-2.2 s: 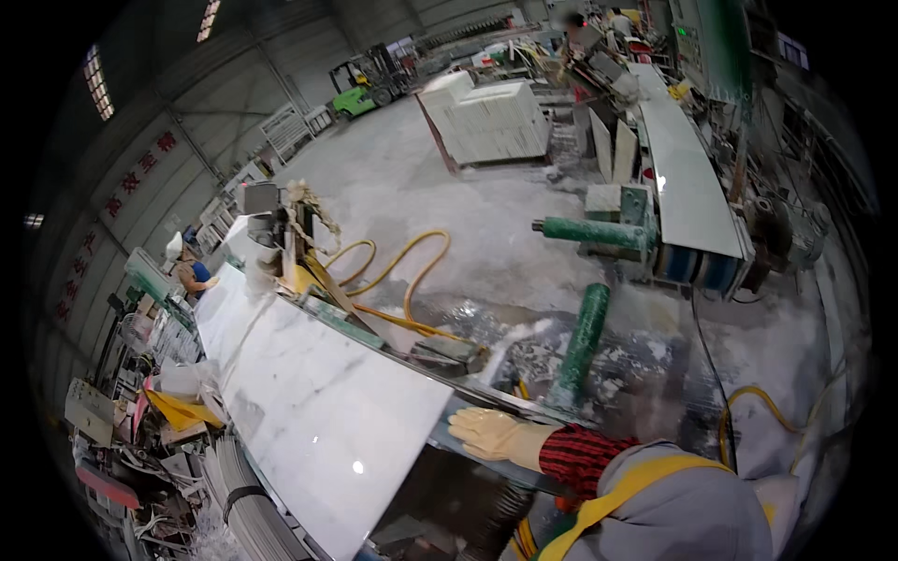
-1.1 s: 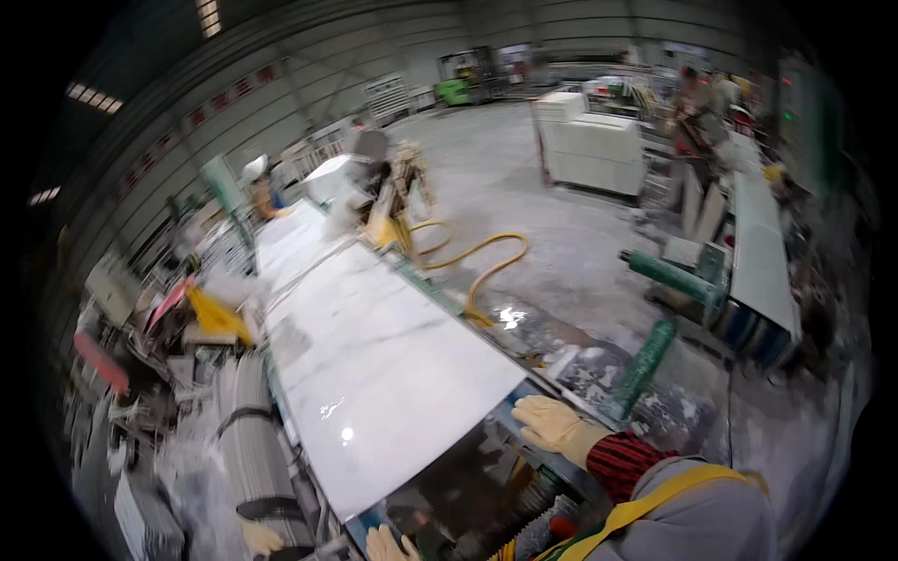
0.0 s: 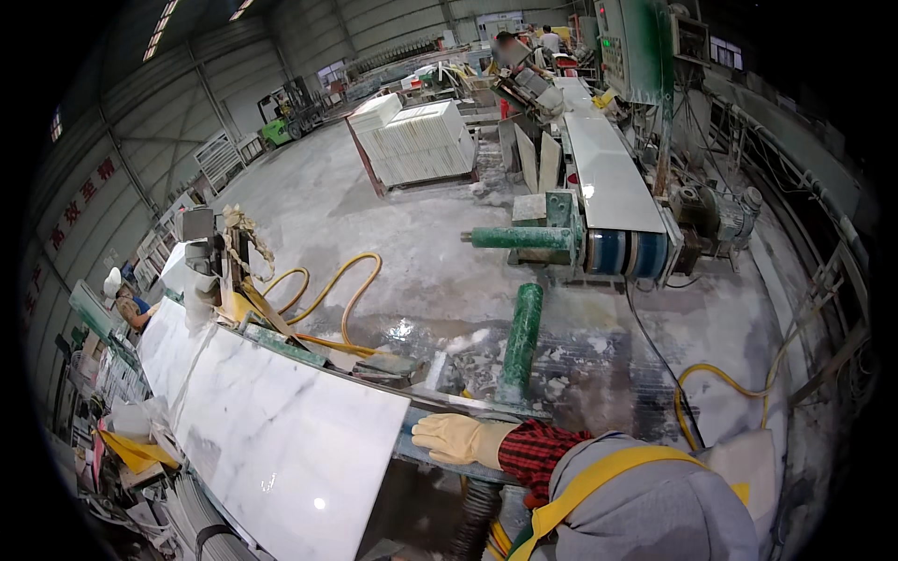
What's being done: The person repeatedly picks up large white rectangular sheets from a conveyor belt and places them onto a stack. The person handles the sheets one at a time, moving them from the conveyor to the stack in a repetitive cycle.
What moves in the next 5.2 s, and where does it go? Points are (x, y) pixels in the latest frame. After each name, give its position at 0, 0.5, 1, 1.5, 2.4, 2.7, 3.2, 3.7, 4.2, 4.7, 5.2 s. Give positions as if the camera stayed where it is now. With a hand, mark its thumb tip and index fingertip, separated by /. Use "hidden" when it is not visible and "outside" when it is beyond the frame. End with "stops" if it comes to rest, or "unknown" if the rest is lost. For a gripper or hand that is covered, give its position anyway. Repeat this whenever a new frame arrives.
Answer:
right hand: (434, 455)/(417, 441) (437, 457)/(420, 442) (439, 457)/(421, 443) (444, 454)/(427, 441) (451, 453)/(434, 441) (451, 454)/(436, 442) (454, 454)/(438, 443) (457, 454)/(440, 442) (459, 456)/(443, 444) stops

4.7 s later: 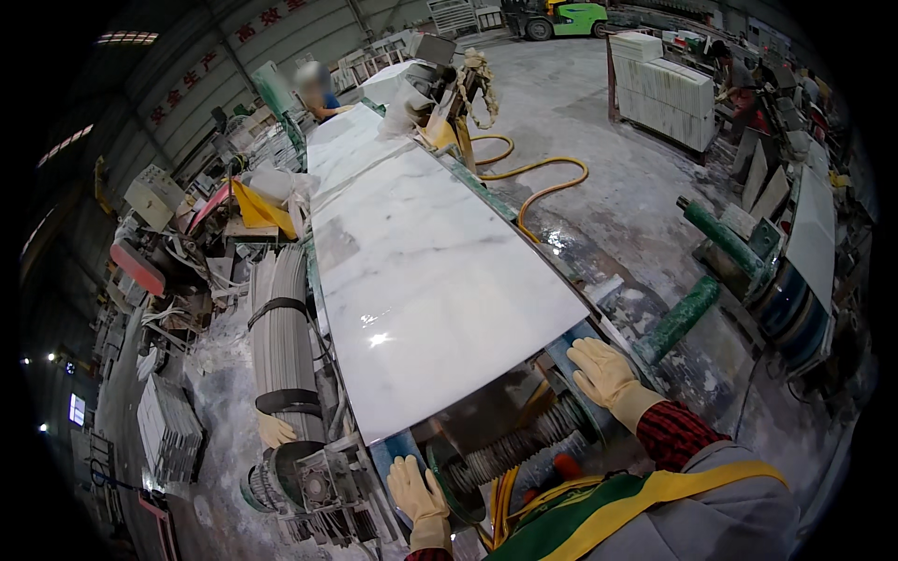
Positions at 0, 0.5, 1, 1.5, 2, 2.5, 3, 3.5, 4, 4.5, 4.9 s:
right hand: (578, 375)/(574, 352) (580, 375)/(577, 357) (581, 381)/(577, 358) (582, 381)/(579, 360) (585, 385)/(580, 363) (582, 388)/(578, 369) (582, 390)/(578, 371) (586, 393)/(582, 370) (589, 394)/(585, 373) stops

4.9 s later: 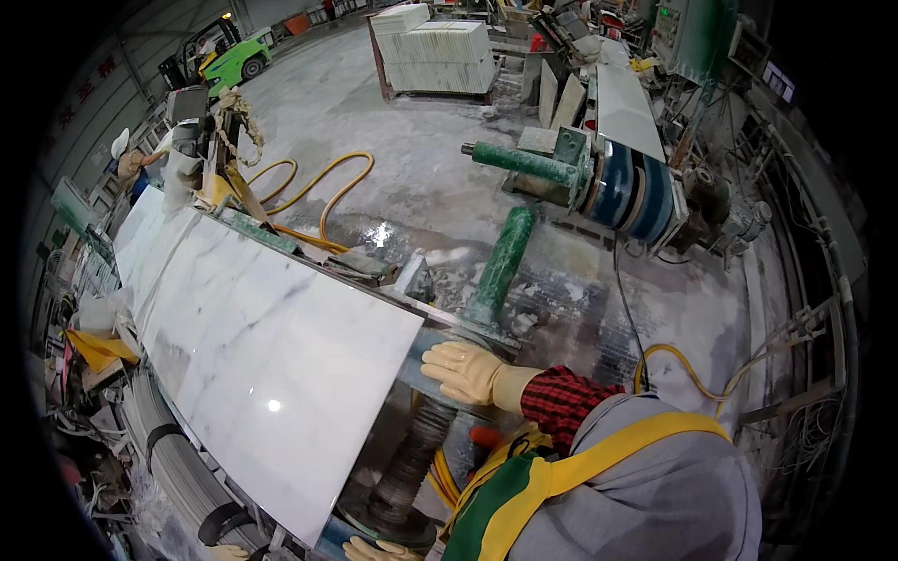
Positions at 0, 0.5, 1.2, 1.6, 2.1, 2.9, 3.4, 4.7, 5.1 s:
white marble tile: (323, 403) (323, 403) (323, 403) (323, 403) (323, 403) (323, 403) (354, 442) (503, 235) (604, 201)
left hand: (378, 541)/(355, 539) (379, 541)/(355, 538) (386, 546)/(361, 544) (392, 543)/(367, 543) (395, 542)/(369, 543) (383, 557)/(366, 552) (360, 532)/(334, 521) (428, 334)/(419, 341) (556, 219)/(555, 236)
right hand: (445, 388)/(426, 368) (446, 390)/(427, 370) (453, 392)/(432, 372) (457, 390)/(438, 370) (461, 387)/(444, 370) (375, 433)/(373, 433) (414, 456)/(414, 454) (559, 285)/(551, 284) (638, 214)/(634, 213)

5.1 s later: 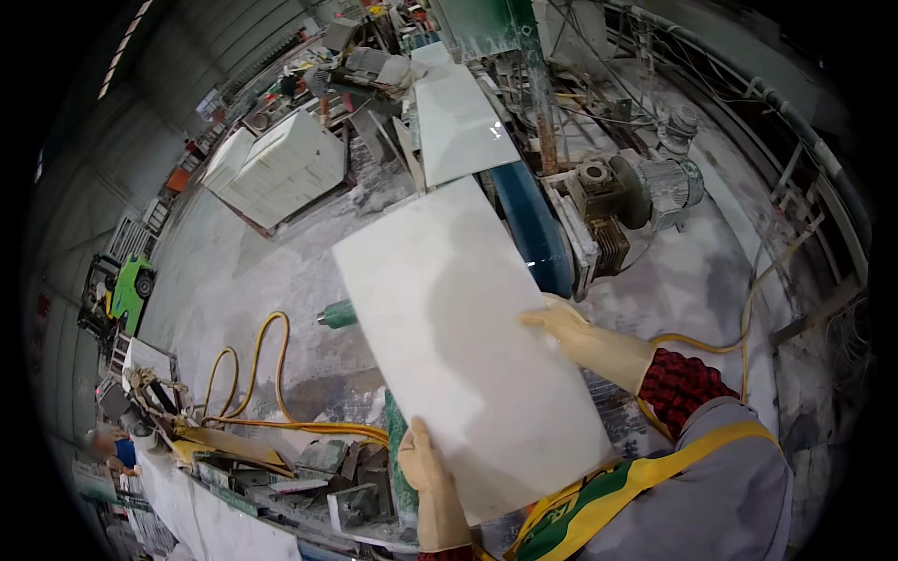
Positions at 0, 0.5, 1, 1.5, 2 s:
white marble tile: (463, 344) (514, 314) (512, 290) (502, 269) (501, 259)
left hand: (412, 420)/(429, 422) (454, 352)/(461, 359) (456, 331)/(468, 339) (454, 325)/(468, 333) (457, 319)/(471, 328)
right hand: (518, 320)/(517, 311) (576, 304)/(558, 285) (596, 376)/(597, 369) (581, 327)/(580, 343) (583, 322)/(580, 327)

